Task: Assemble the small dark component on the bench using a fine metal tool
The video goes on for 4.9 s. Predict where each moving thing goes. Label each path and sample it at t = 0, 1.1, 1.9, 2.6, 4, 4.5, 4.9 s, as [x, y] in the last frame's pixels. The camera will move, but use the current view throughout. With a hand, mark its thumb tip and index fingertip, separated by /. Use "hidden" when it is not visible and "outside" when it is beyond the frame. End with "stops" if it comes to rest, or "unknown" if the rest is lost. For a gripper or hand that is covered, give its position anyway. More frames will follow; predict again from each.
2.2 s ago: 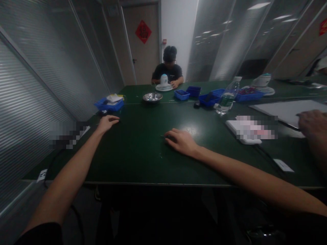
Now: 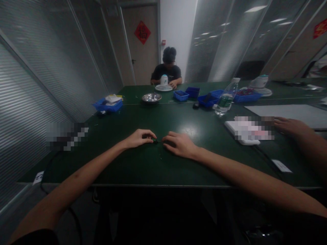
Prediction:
small dark component: [154, 142] [149, 136] [120, 121] stops
left hand: [154, 142]/[156, 139] [151, 140]/[155, 137] [114, 120]/[115, 119] [117, 119]/[118, 117] [120, 121]/[119, 119] stops

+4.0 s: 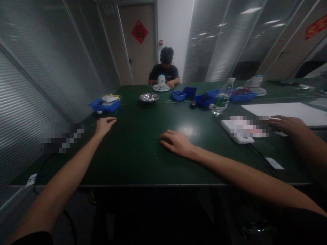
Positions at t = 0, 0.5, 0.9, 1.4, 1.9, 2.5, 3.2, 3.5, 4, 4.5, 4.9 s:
small dark component: [117, 120] [117, 120] [117, 120] [117, 120] [122, 122] [149, 137] [153, 141] stops
left hand: [117, 121]/[116, 119] [118, 121]/[117, 120] [116, 121]/[116, 120] [117, 121]/[117, 121] [124, 123]/[125, 122] [152, 139]/[154, 137] [153, 141]/[157, 139] [153, 140]/[158, 139] [153, 139]/[156, 140] [157, 145]/[162, 138] [155, 146]/[159, 139]

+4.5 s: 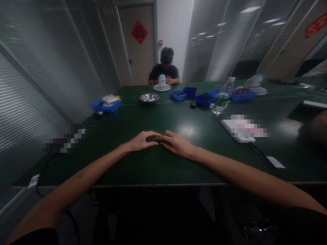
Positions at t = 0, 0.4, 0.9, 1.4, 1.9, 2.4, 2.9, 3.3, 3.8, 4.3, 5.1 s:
small dark component: [153, 139] [153, 140] [147, 134] [116, 123] [118, 123] [118, 123] [118, 123] [118, 123] [118, 123] [123, 124] [154, 139]
left hand: [158, 145]/[162, 138] [155, 146]/[160, 139] [146, 135]/[148, 134] [116, 126]/[115, 122] [109, 123]/[109, 123] [114, 122]/[114, 120] [117, 123]/[118, 121] [117, 122]/[118, 120] [117, 121]/[118, 121] [124, 125]/[126, 124] [153, 138]/[157, 134]
right hand: [164, 145]/[158, 140] [164, 142]/[162, 138] stops

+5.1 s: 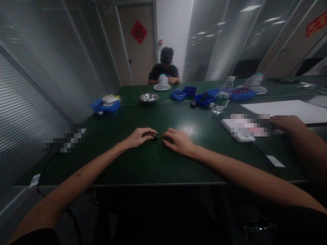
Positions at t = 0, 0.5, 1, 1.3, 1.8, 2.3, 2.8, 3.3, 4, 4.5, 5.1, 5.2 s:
small dark component: [154, 138] [155, 141] [154, 139] [154, 140] [152, 137] [152, 137] [118, 123] stops
left hand: [153, 138]/[157, 134] [155, 142]/[159, 137] [154, 137]/[158, 134] [153, 137]/[158, 133] [156, 143]/[160, 135] [153, 140]/[157, 138] [121, 124]/[119, 124] [111, 125]/[111, 125] [116, 123]/[116, 121] stops

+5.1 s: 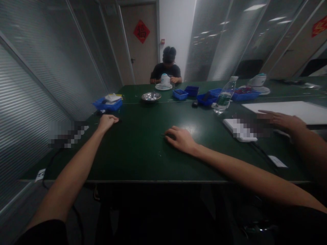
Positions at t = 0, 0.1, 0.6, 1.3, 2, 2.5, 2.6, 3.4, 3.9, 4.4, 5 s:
small dark component: [120, 121] [120, 121] [121, 122] [157, 137] [157, 139] [156, 137] [155, 136] [129, 122] [117, 121] stops
left hand: [118, 121]/[119, 120] [119, 122]/[119, 121] [120, 124]/[121, 124] [156, 138]/[159, 137] [157, 139]/[159, 138] [157, 140]/[161, 136] [156, 139]/[159, 136] [130, 124]/[131, 122] [112, 122]/[114, 117] [112, 122]/[110, 123] [108, 123]/[109, 121]

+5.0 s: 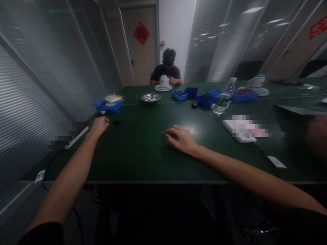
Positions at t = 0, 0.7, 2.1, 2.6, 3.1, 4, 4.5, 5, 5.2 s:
small dark component: [116, 122] [116, 122] [116, 122] [118, 123] [129, 127] [157, 140] [156, 138] [142, 130] [125, 123]
left hand: [108, 124]/[109, 122] [106, 124]/[105, 125] [118, 123]/[117, 121] [117, 123]/[116, 122] [130, 126]/[129, 126] [156, 139]/[159, 138] [158, 143]/[161, 139] [145, 134]/[147, 131] [127, 126]/[126, 123]
right hand: [168, 136]/[166, 134] [168, 137]/[166, 134] [167, 137]/[166, 135] [168, 137]/[166, 135] [167, 138]/[165, 135] [166, 141]/[163, 139] [165, 142]/[162, 139] [166, 140]/[164, 137] [166, 140]/[164, 137]

